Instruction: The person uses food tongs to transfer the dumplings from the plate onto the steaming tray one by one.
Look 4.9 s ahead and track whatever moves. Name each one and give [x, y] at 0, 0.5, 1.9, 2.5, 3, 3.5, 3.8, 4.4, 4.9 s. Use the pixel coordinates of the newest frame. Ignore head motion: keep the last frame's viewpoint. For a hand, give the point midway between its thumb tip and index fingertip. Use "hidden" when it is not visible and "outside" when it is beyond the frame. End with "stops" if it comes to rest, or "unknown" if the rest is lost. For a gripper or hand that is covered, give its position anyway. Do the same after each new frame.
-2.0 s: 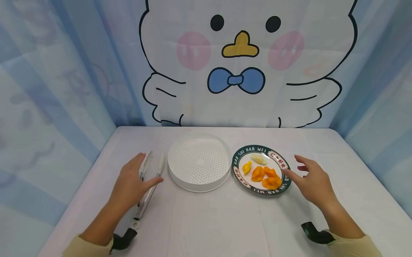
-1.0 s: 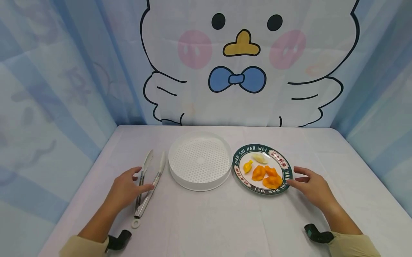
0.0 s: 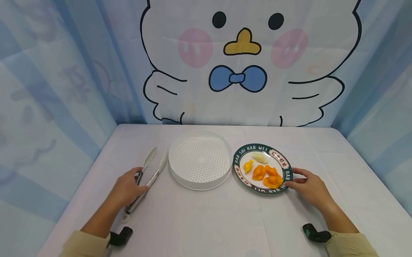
metal food tongs with white tips: [146, 181] [146, 181] [156, 160] [188, 166] [210, 175] [221, 173] [225, 171] [226, 167] [218, 160]
small yellow dumpling: [248, 166] [248, 166] [248, 166] [248, 166] [248, 166] [248, 166] [248, 166] [246, 163] [243, 152]
left hand: [147, 177] [146, 179] [154, 163] [188, 167] [213, 175] [222, 175] [225, 173] [224, 169] [219, 161]

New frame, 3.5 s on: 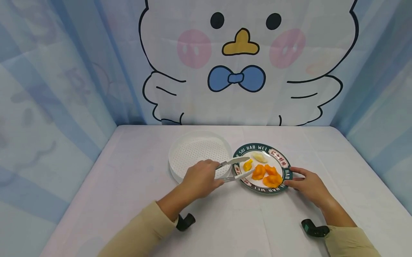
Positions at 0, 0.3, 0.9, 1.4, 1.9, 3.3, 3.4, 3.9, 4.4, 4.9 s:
metal food tongs with white tips: [221, 173] [225, 171] [225, 167] [218, 160] [193, 149] [187, 147] [188, 148] [203, 159] [221, 171] [227, 174]
small yellow dumpling: [248, 166] [248, 166] [246, 162] [243, 152] [219, 137] [209, 141] stops
left hand: [222, 175] [225, 173] [224, 168] [219, 161] [195, 150] [188, 149] [190, 149] [205, 160] [221, 171] [228, 177]

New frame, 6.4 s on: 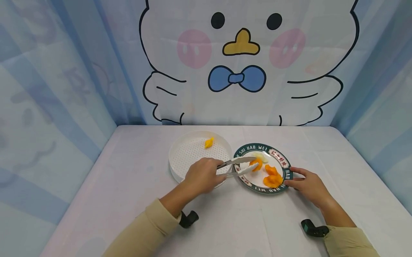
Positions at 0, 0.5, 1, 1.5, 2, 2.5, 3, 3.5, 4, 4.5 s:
metal food tongs with white tips: [226, 170] [211, 162] [196, 155] [192, 155] [193, 155] [193, 155] [198, 155] [212, 164] [226, 174] [238, 183]
orange dumpling: [257, 164] [243, 152] [226, 145] [219, 146] stops
left hand: [226, 171] [212, 162] [197, 156] [194, 157] [194, 156] [193, 155] [199, 156] [214, 164] [228, 175] [238, 183]

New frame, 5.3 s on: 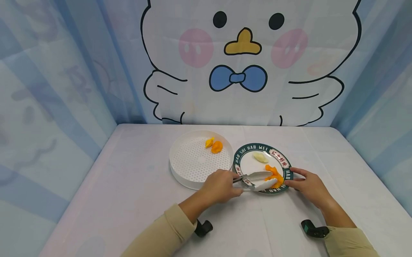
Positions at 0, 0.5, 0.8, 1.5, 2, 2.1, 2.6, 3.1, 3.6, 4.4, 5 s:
metal food tongs with white tips: [241, 184] [239, 181] [241, 182] [239, 180] [236, 176] [234, 174] [218, 165] [200, 157] [194, 156] [198, 159] [203, 158]
orange dumpling: [274, 182] [272, 180] [272, 180] [271, 179] [268, 174] [267, 172] [252, 158] [232, 149] [222, 150] stops
left hand: [241, 184] [239, 181] [241, 181] [240, 181] [236, 176] [234, 175] [219, 165] [202, 157] [196, 158] [199, 160] [205, 158]

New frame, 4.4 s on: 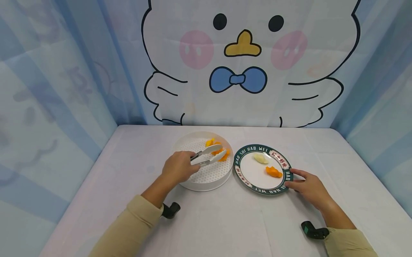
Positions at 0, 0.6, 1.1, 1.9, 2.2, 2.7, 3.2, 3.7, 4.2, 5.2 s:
metal food tongs with white tips: [198, 160] [203, 159] [218, 164] [235, 171] [240, 172] [243, 172] [245, 174] [242, 173] [228, 166] [192, 162]
orange dumpling: [274, 172] [274, 172] [274, 172] [274, 172] [274, 172] [274, 172] [276, 172] [275, 170] [265, 159] [230, 148]
left hand: [199, 161] [205, 159] [219, 165] [236, 172] [241, 172] [244, 172] [244, 174] [242, 174] [229, 167] [196, 162]

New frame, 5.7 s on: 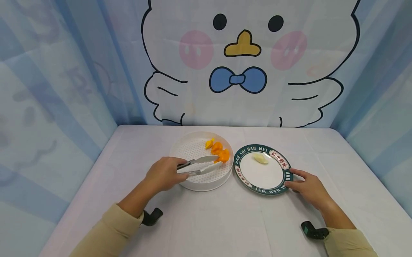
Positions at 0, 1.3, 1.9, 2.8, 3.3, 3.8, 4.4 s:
metal food tongs with white tips: [186, 169] [198, 164] [222, 159] [235, 158] [238, 159] [236, 158] [222, 152]
pale cream dumpling: [260, 158] [260, 158] [260, 158] [260, 158] [260, 158] [260, 156] [250, 148]
left hand: [189, 169] [200, 165] [224, 159] [235, 158] [237, 159] [235, 159] [224, 153]

